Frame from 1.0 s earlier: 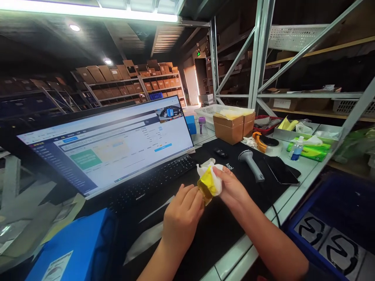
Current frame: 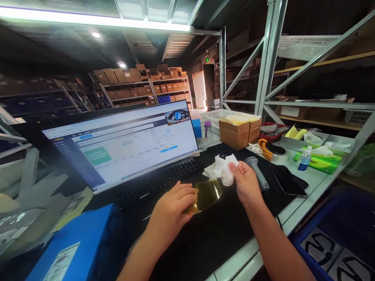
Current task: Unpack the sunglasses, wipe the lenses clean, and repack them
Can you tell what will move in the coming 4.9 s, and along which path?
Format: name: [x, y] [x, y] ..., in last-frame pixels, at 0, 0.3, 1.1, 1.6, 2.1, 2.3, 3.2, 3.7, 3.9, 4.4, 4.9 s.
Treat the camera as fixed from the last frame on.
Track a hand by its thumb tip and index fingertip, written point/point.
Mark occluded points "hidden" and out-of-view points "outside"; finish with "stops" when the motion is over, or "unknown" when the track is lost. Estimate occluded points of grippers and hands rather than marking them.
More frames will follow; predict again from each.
yellow sunglasses lens: [204, 195] [197, 195] [200, 198] [201, 200] [205, 215] [206, 226] [209, 221] [202, 225] [197, 222] [198, 194] [158, 173]
white cleaning wipe: [225, 169] [224, 170] [197, 183] [208, 181] [213, 206] [212, 214] [226, 213] [208, 216] [207, 213] [212, 189] [161, 194]
left hand: [191, 206]/[198, 204] [188, 210]/[191, 204] [185, 199]/[190, 200] [190, 206]/[196, 207] [189, 207]/[194, 212] [196, 211]/[198, 216] [193, 217]/[198, 223] [191, 212]/[197, 219] [186, 212]/[193, 218] [186, 201]/[190, 200] [147, 194]/[156, 191]
right hand: [229, 164]/[240, 175] [224, 172]/[230, 173] [202, 197]/[188, 188] [213, 180]/[211, 177] [209, 198]/[204, 199] [208, 216]/[209, 206] [220, 218]/[233, 196] [200, 222]/[215, 205] [200, 217]/[216, 201] [209, 181]/[223, 187] [157, 196]/[173, 194]

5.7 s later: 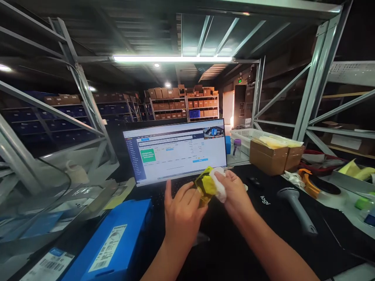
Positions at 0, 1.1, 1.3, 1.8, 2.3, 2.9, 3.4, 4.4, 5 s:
yellow sunglasses lens: [206, 185] [207, 184] [198, 180] [198, 178] [210, 190] [211, 222] [215, 228] [195, 180] [207, 183]
white cleaning wipe: [219, 183] [245, 160] [228, 169] [200, 195] [226, 182] [227, 204] [216, 212] [202, 191] [217, 186]
left hand: [203, 197]/[204, 196] [202, 196]/[202, 195] [195, 192]/[195, 190] [193, 189]/[195, 191] [201, 200]/[205, 198] [201, 233]/[204, 229] [204, 226]/[210, 223] [191, 192]/[191, 192] [204, 196]/[205, 193]
right hand: [213, 174]/[227, 182] [251, 153]/[252, 161] [234, 160]/[237, 170] [196, 193]/[212, 198] [219, 177]/[237, 178] [224, 204]/[236, 196] [212, 212]/[217, 208] [202, 183]/[210, 186] [211, 181]/[226, 180]

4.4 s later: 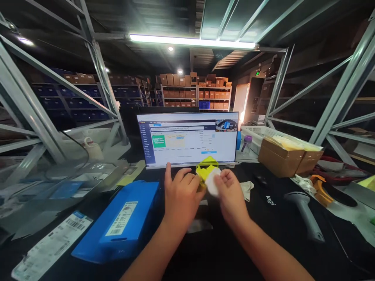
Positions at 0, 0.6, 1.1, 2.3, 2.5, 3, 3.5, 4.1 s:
yellow sunglasses lens: [206, 170] [218, 175] [215, 175] [213, 170] [221, 206] [214, 198] [225, 200] [203, 167]
white cleaning wipe: [213, 182] [229, 180] [246, 164] [228, 179] [217, 194] [225, 200] [244, 195] [208, 183]
left hand: [201, 182]/[201, 181] [214, 187]/[216, 185] [209, 186]/[210, 184] [194, 188]/[199, 171] [203, 194]/[216, 178] [210, 195]/[217, 186] [213, 194]/[218, 183] [195, 177]/[194, 167]
right hand: [215, 175]/[221, 178] [224, 174]/[237, 175] [246, 154]/[249, 158] [225, 177]/[237, 179] [216, 192]/[224, 192] [223, 203]/[233, 192] [242, 201]/[252, 187] [211, 177]/[216, 181]

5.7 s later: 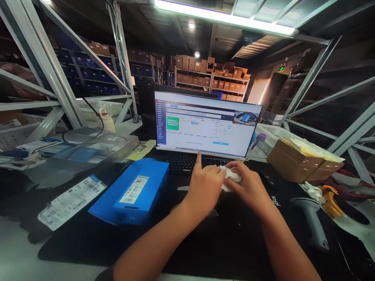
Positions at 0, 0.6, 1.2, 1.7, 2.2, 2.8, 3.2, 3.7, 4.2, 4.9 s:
yellow sunglasses lens: hidden [229, 193] [236, 186] [229, 194] [238, 149] [232, 158] [233, 158] [222, 155] [229, 157] [239, 165]
white cleaning wipe: [229, 176] [236, 185] [262, 166] [235, 186] [249, 168] [234, 183] [239, 182] [242, 186] [232, 177] [251, 168]
left hand: [219, 178]/[225, 177] [224, 182]/[230, 178] [224, 181]/[231, 173] [221, 180]/[229, 174] [217, 173]/[220, 153] [217, 177]/[226, 165] [218, 179]/[231, 166] [216, 172]/[224, 161] [217, 176]/[227, 163] [224, 181]/[233, 174]
right hand: [227, 180]/[226, 169] [232, 183]/[230, 175] [260, 161]/[265, 159] [231, 181]/[231, 175] [244, 163]/[255, 164] [231, 180]/[246, 181] [237, 176]/[249, 176] [236, 187]/[253, 181] [230, 167]/[240, 176] [252, 158]/[260, 173]

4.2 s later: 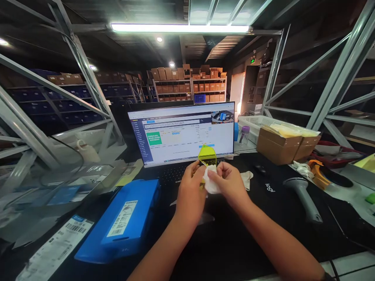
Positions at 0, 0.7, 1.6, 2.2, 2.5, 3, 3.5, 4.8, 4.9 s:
yellow sunglasses lens: [207, 160] [218, 166] [213, 165] [221, 174] [225, 184] [217, 197] [232, 208] [205, 160] [206, 161]
white cleaning wipe: [212, 180] [229, 166] [220, 170] [234, 170] [256, 150] [218, 182] [226, 197] [212, 167] [215, 166]
left hand: [201, 182]/[207, 167] [209, 185]/[215, 176] [208, 182]/[212, 178] [213, 187]/[218, 184] [213, 196]/[221, 192] [211, 201]/[220, 192] [217, 207]/[229, 198] [209, 178]/[208, 171] [210, 180]/[212, 172]
right hand: [208, 171]/[221, 177] [226, 157]/[239, 168] [219, 164]/[233, 175] [230, 159]/[243, 164] [260, 142]/[270, 154] [221, 182]/[223, 181] [227, 199]/[226, 192] [206, 171]/[217, 163] [209, 169]/[221, 161]

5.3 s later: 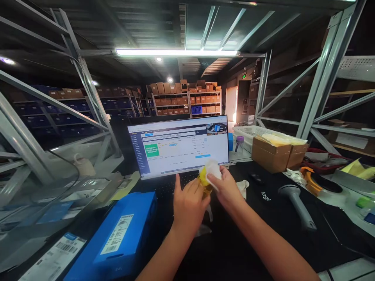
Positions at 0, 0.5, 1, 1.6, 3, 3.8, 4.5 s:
yellow sunglasses lens: [204, 179] [214, 182] [208, 177] [198, 173] [203, 176] [212, 190] [214, 218]
white cleaning wipe: [213, 172] [219, 170] [228, 169] [209, 185] [209, 179] [238, 166] [221, 207]
left hand: [205, 191]/[208, 186] [210, 194]/[214, 188] [209, 191]/[208, 189] [203, 190]/[200, 190] [208, 191]/[203, 194] [201, 202]/[210, 196] [209, 218]/[220, 215]
right hand: [206, 176]/[214, 168] [217, 167]/[220, 163] [228, 168]/[224, 162] [215, 185]/[204, 167] [208, 177]/[219, 181] [239, 168]/[251, 170] [221, 210]/[228, 202]

